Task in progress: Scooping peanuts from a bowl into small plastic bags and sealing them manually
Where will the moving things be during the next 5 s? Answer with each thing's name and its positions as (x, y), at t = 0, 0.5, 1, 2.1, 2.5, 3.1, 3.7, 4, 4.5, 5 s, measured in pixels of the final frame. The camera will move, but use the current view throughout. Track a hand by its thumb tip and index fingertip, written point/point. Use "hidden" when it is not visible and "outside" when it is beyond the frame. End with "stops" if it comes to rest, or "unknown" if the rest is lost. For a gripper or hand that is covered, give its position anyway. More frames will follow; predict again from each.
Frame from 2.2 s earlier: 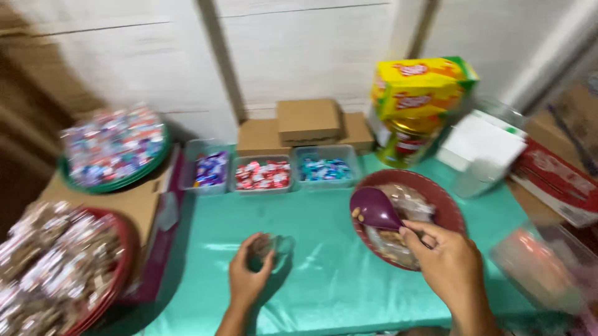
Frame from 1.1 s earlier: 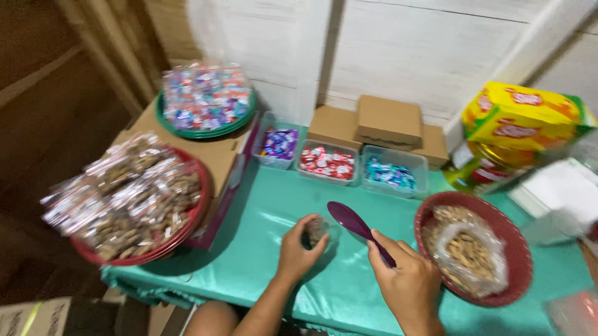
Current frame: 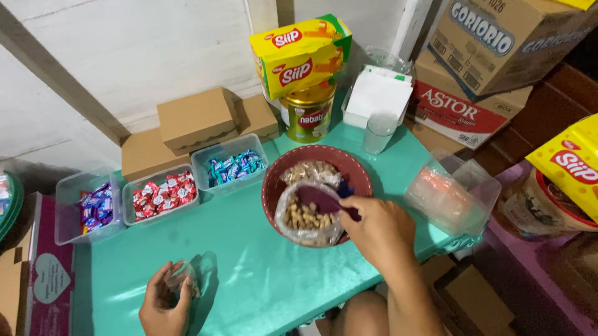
purple plastic spoon: (335, 204) (334, 201) (338, 199) (194, 267) (201, 260) (342, 200) (334, 204) (337, 199) (336, 201) (261, 224)
small clear zip bag: (181, 282) (180, 284) (180, 284) (164, 294) (168, 289) (177, 283) (180, 283) stops
left hand: (188, 279)/(170, 264) (186, 281)/(169, 266) (188, 282)/(169, 266) (179, 290)/(158, 273) (183, 287)/(162, 271) (190, 283)/(170, 267) (189, 281)/(171, 267) (191, 282)/(172, 266) (190, 283)/(171, 268) (197, 282)/(176, 266)
right hand: (342, 214)/(340, 205) (340, 210)/(341, 202) (348, 207)/(346, 202) (201, 278)/(195, 265) (210, 270)/(202, 257) (355, 213)/(353, 199) (342, 211)/(339, 200) (346, 210)/(347, 200) (344, 212)/(345, 203) (268, 236)/(270, 225)

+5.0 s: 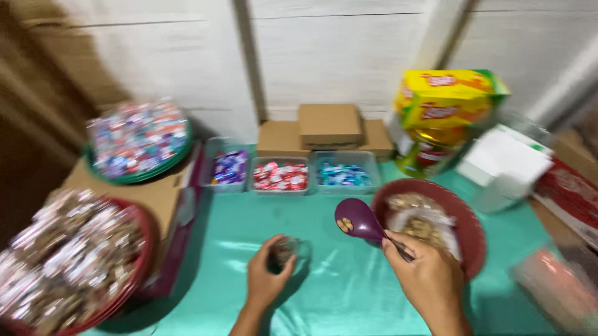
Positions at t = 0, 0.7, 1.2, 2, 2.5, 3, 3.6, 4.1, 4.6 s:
purple plastic spoon: (376, 231) (304, 249) (367, 228) (440, 238) (450, 250) stops
small clear zip bag: (283, 252) (276, 256) (278, 252) (280, 252) (280, 252) (279, 254) (290, 266) (296, 265) (300, 263)
left hand: (294, 258)/(283, 237) (289, 259)/(276, 236) (291, 257)/(278, 236) (289, 256)/(278, 235) (292, 257)/(278, 236) (288, 258)/(275, 235) (280, 249)/(284, 249) (287, 252)/(291, 255) (284, 249)/(288, 255)
right hand: (387, 244)/(388, 235) (313, 259)/(310, 248) (376, 241)/(380, 229) (457, 253)/(450, 239) (392, 244)/(390, 233) (289, 256)/(288, 244) (292, 256)/(292, 250) (299, 251)/(297, 251) (304, 246)/(300, 251)

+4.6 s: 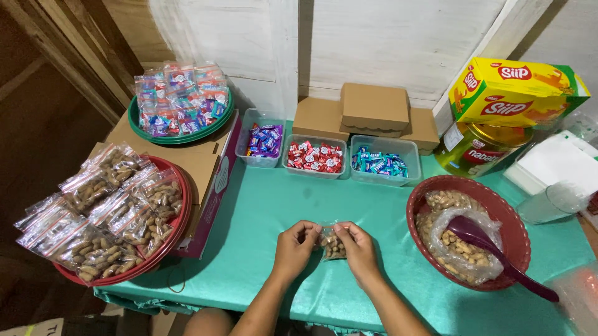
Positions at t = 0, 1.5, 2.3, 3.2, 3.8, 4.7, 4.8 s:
left hand: (319, 227)/(322, 233) (316, 231)/(320, 237) (311, 225)/(315, 232) (326, 239)/(322, 215) (319, 231)/(320, 221) (326, 239)/(327, 239) (329, 238)/(327, 240)

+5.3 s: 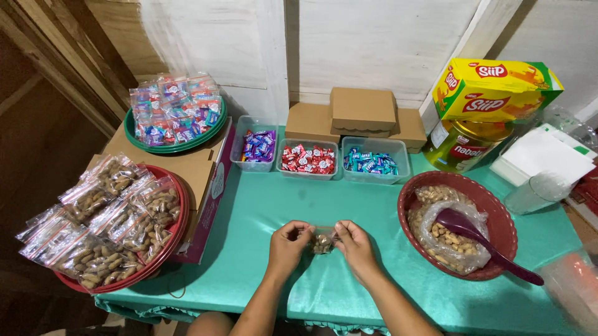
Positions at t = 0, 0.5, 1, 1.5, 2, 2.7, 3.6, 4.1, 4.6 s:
small clear zip bag: (322, 240) (325, 233) (323, 232) (325, 226) (327, 227) (330, 225) (325, 232) (327, 231) (330, 235)
left hand: (312, 228)/(312, 230) (332, 247)/(319, 221) (313, 239)/(313, 221) (323, 234)/(320, 230) (324, 237)/(321, 225) (321, 234)/(324, 226) (325, 234)/(328, 228) (325, 233)/(320, 238) (325, 235)/(326, 235)
right hand: (338, 225)/(334, 229) (350, 220)/(347, 222) (325, 240)/(328, 219) (326, 240)/(329, 218) (329, 235)/(330, 218) (332, 232)/(332, 216) (330, 231)/(328, 227) (330, 231)/(329, 226) (336, 223)/(326, 223)

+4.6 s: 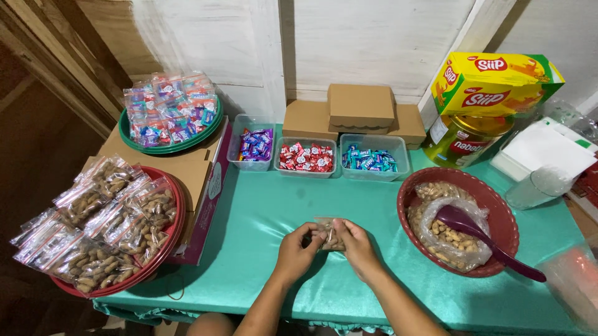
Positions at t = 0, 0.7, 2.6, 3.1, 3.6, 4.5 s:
small clear zip bag: (329, 234) (326, 232) (94, 268) (75, 276) (83, 272) (83, 272)
left hand: (324, 235)/(326, 234) (316, 227)/(319, 224) unknown
right hand: (336, 222)/(325, 223) (329, 230)/(325, 222) (90, 269)/(96, 239) (76, 274)/(70, 258) (172, 234)/(169, 224) (358, 233)/(356, 228)

